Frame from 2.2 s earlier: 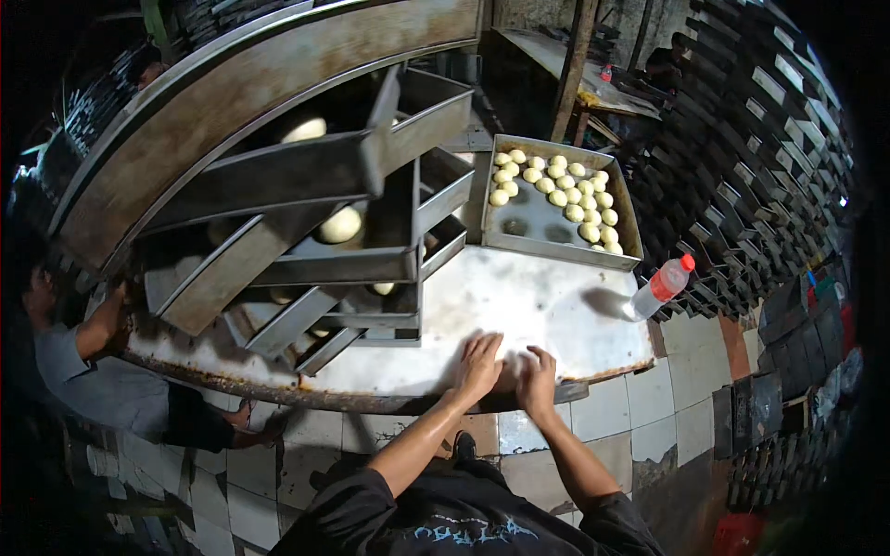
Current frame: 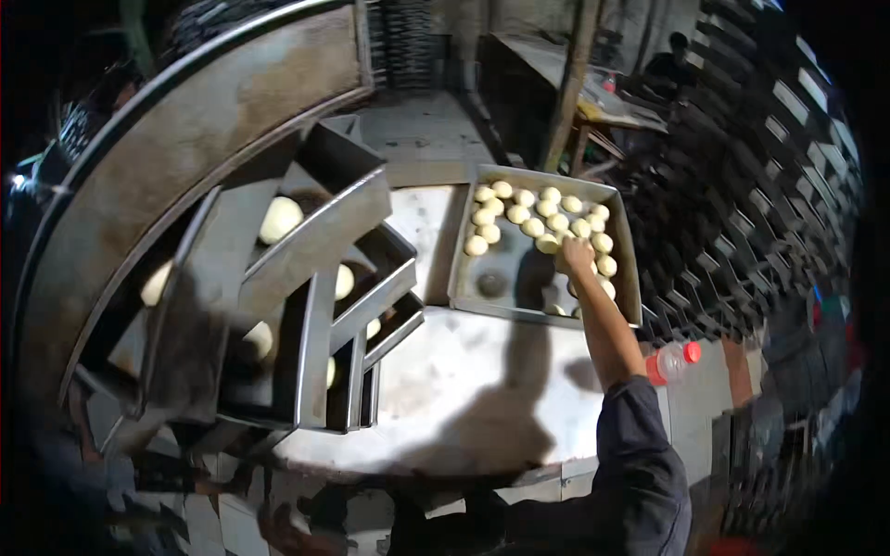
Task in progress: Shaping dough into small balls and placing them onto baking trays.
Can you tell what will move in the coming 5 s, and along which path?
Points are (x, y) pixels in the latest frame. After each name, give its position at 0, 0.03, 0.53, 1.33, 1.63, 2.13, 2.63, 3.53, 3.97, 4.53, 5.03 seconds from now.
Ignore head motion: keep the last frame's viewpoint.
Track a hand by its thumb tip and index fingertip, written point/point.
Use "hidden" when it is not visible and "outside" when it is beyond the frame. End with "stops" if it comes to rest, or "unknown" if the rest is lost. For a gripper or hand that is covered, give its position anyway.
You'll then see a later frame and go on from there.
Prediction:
metal spoon: hidden hidden hidden (205, 361) (170, 340) (178, 344) (230, 369) hidden hidden hidden hidden
dough ball: (566, 240) (564, 248) outside (185, 482) (160, 406) (135, 389) (126, 402) (271, 507) (474, 432) hidden hidden
left hand: (345, 517)/(332, 494) (348, 521)/(335, 499) (338, 530)/(343, 512) (232, 475)/(227, 465) (194, 414)/(193, 398) (154, 392)/(161, 383) (139, 411)/(143, 399) (283, 504)/(292, 496) (474, 440)/(471, 411) (150, 512)/(137, 487) (156, 453)/(157, 442)
right hand: (559, 258)/(562, 253) (563, 261)/(566, 258) (378, 544)/(361, 536) (223, 366)/(224, 359) (181, 353)/(184, 351) (186, 358)/(191, 357) (237, 383)/(233, 370) (291, 508)/(292, 500) (504, 418)/(503, 411) (466, 442)/(469, 436) unknown

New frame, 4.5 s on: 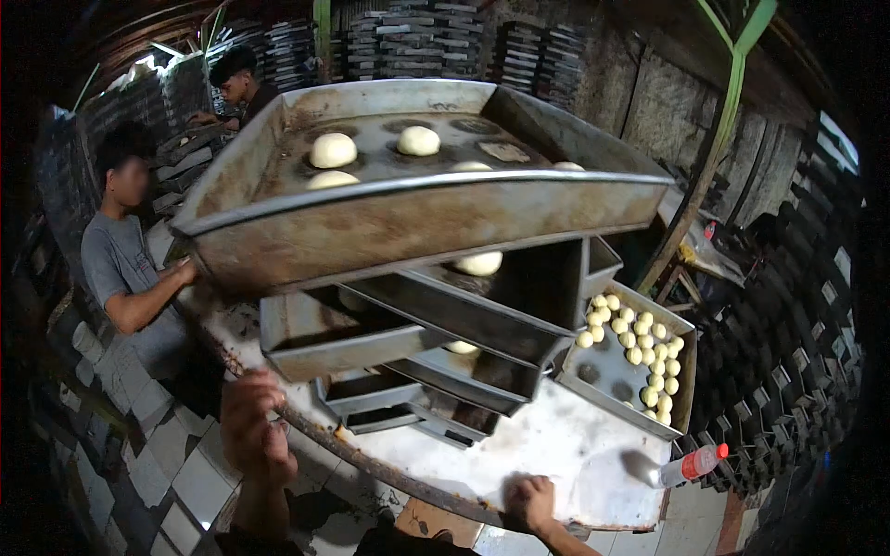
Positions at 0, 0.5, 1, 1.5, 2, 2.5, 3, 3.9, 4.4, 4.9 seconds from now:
metal baking tray with dough buns: (417, 181) (417, 181) (416, 199) (439, 151) stops
metal spoon: hidden hidden hidden hidden hidden (285, 340) (274, 293) (321, 343) (282, 340) (282, 340)
dough ball: hidden hidden hidden (648, 389) (342, 507) (253, 461) (269, 367) (226, 313) (222, 401) (325, 480)
left hand: (275, 435)/(271, 403) (313, 380)/(324, 371) (295, 385)/(309, 353) (308, 488)/(306, 478) (334, 514)/(350, 505) (247, 469)/(250, 452) (260, 371)/(265, 364) (207, 313)/(218, 306) (217, 395)/(226, 386) (318, 481)/(330, 481)
right hand: (519, 485)/(523, 481) (597, 61)/(601, 64) (655, 27)/(649, 34) (638, 398)/(636, 395) (366, 552)/(355, 541) (282, 352)/(295, 351) (281, 304)/(285, 310) (317, 367)/(320, 347) (209, 401)/(211, 390) (323, 488)/(321, 471)

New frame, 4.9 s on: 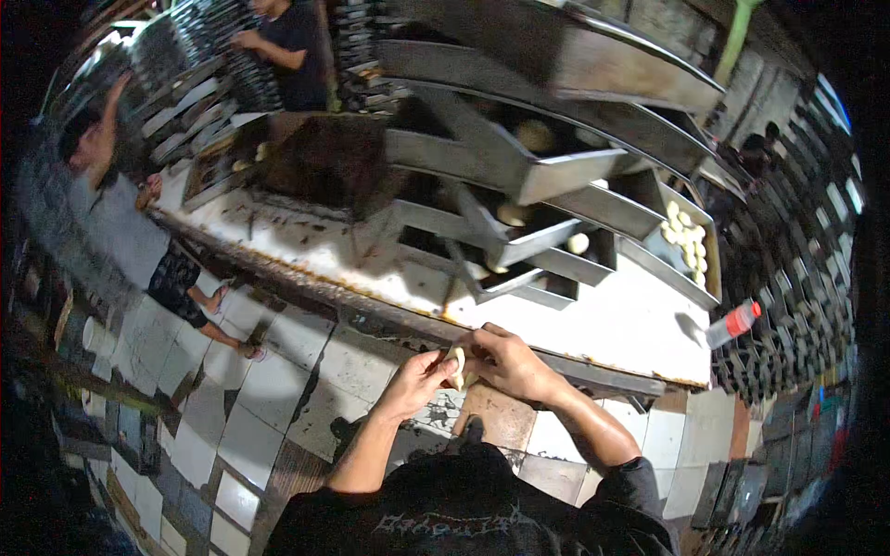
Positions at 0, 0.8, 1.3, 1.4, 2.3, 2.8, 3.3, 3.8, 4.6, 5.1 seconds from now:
metal baking tray with dough buns: (584, 49) (584, 49) (584, 49) (584, 49) (584, 49) (549, 87) (539, 90) (553, 50) stops
dough ball: (456, 366) hidden hidden hidden hidden hidden (505, 17) (505, 17) hidden hidden
dough ball: hidden hidden hidden hidden hidden hidden hidden (679, 228) (450, 441) (396, 385)
left hand: (454, 367)/(463, 364) (523, 376)/(512, 342) (555, 356)/(553, 331) (564, 362)/(568, 338) (594, 342)/(603, 316) (472, 264)/(458, 261) (395, 333)/(400, 320) (431, 374)/(441, 349) (457, 434)/(460, 422) (383, 379)/(392, 366)
right hand: (473, 367)/(469, 347) (613, 358)/(608, 348) (610, 319)/(612, 321) (607, 331)/(611, 329) (607, 344)/(598, 328) (758, 157)/(721, 128) outside (671, 217)/(672, 210) (513, 437)/(502, 426) (545, 286)/(552, 273)

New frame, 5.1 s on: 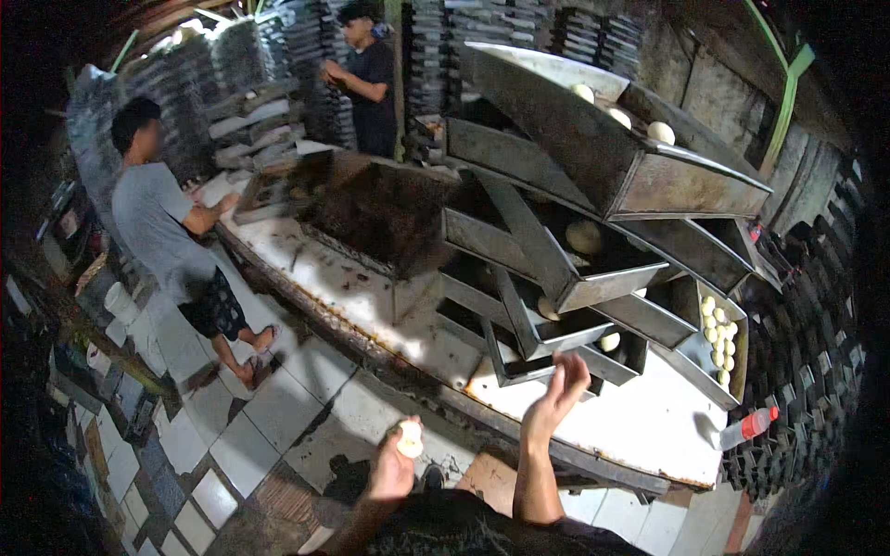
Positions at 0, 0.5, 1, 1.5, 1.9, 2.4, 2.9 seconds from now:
metal spoon: (394, 295) (394, 295) (386, 288) (379, 281) (372, 276) (391, 290) hidden
dough ball: (409, 439) (409, 356) (363, 318) (348, 281) (332, 252) (360, 363) (484, 466)
left hand: (399, 431)/(410, 421) (408, 360)/(416, 349) (361, 331)/(366, 320) (343, 285)/(352, 279) (313, 264)/(322, 254) (355, 359)/(357, 338) (489, 464)/(501, 452)
right hand: (571, 377)/(581, 365) (530, 265)/(573, 232) (399, 297)/(410, 293) (430, 267)/(433, 268) (394, 298)/(392, 287) (362, 330)/(361, 343) (502, 460)/(504, 447)

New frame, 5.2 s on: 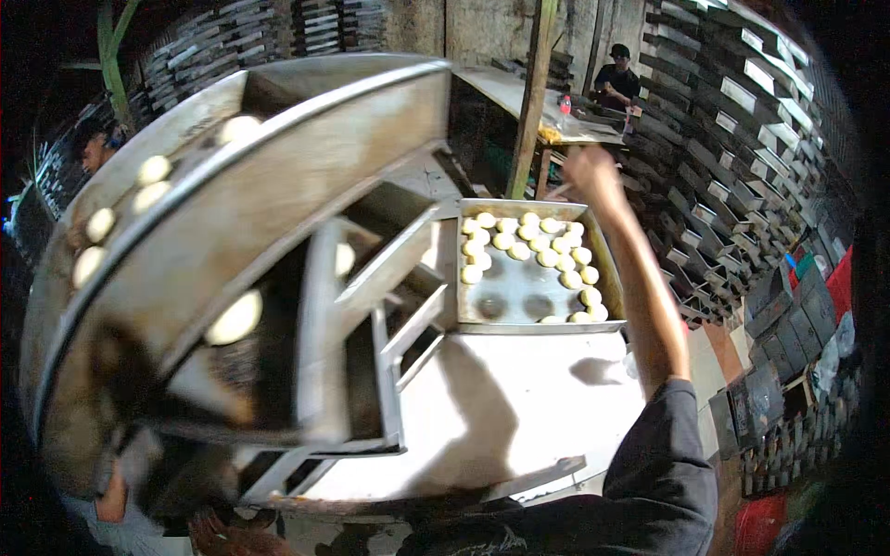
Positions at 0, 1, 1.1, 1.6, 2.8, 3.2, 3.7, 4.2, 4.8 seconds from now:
metal baking tray with dough buns: (222, 208) (222, 208) (222, 208) (222, 208) (222, 208) (222, 208) (222, 208) (222, 208) (198, 252)
metal spoon: hidden hidden hidden (183, 437) (193, 430) (184, 457) hidden hidden hidden
dough ball: hidden outside outside (216, 481) (157, 479) (219, 535) hidden hidden hidden
left hand: (282, 472)/(257, 441) outside outside (223, 488)/(217, 477) (156, 481)/(154, 464) (228, 539)/(222, 522) (413, 499)/(407, 482) (383, 529)/(373, 508) (231, 506)/(227, 484)
right hand: (572, 166)/(572, 163) (289, 552)/(292, 549) (260, 517)/(262, 513) (195, 438)/(193, 432) (208, 446)/(209, 439) (237, 552)/(227, 543) (428, 537)/(416, 522) (491, 460)/(486, 456) (488, 503)/(471, 474)

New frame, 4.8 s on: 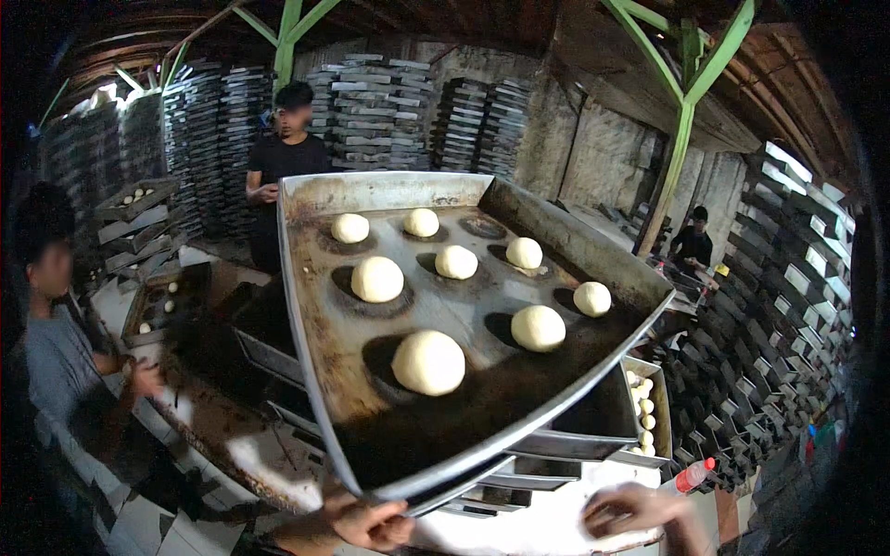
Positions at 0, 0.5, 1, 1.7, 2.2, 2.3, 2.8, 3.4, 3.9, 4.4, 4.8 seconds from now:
metal baking tray with dough buns: (452, 306) (436, 321) (442, 305) stops
empty metal baking tray: hidden hidden hidden (599, 506) (604, 521) (622, 532) (747, 479) (771, 214) (403, 179) (468, 212) (498, 226)
left hand: (396, 521)/(394, 501) (358, 521)/(347, 518) outside/(581, 546) (642, 536)/(643, 512) (663, 530)/(661, 512) (660, 531)/(658, 514) (689, 545)/(693, 532) unknown
right hand: (601, 535)/(588, 519) (477, 180)/(484, 178) (774, 459)/(780, 433) (589, 545)/(578, 552) (624, 516)/(612, 517) (648, 496)/(637, 498) (758, 438)/(751, 423) (832, 329)/(818, 314) (609, 165)/(595, 171) (740, 270)/(710, 236) (718, 296)/(708, 264)

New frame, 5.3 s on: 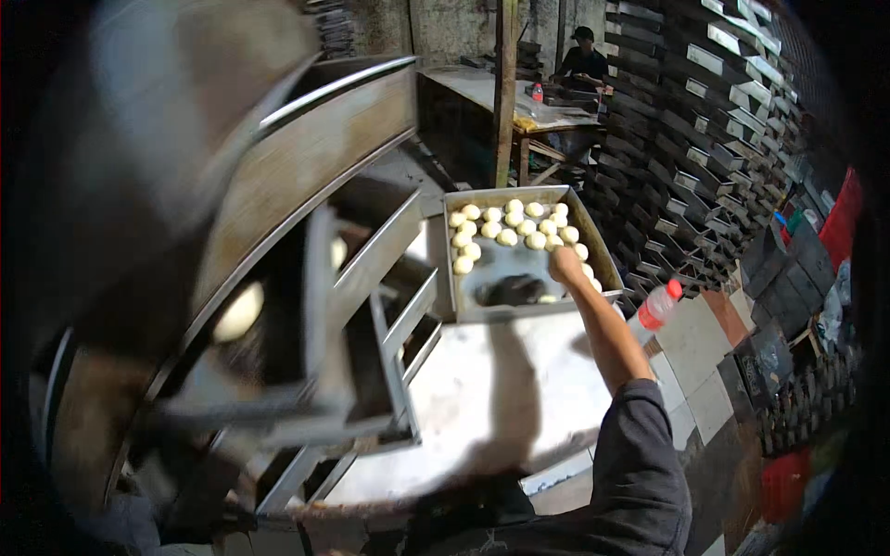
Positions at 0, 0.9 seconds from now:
dough ball: (559, 250) outside
left hand: (235, 504)/(228, 483) outside
right hand: (558, 258)/(563, 262) outside

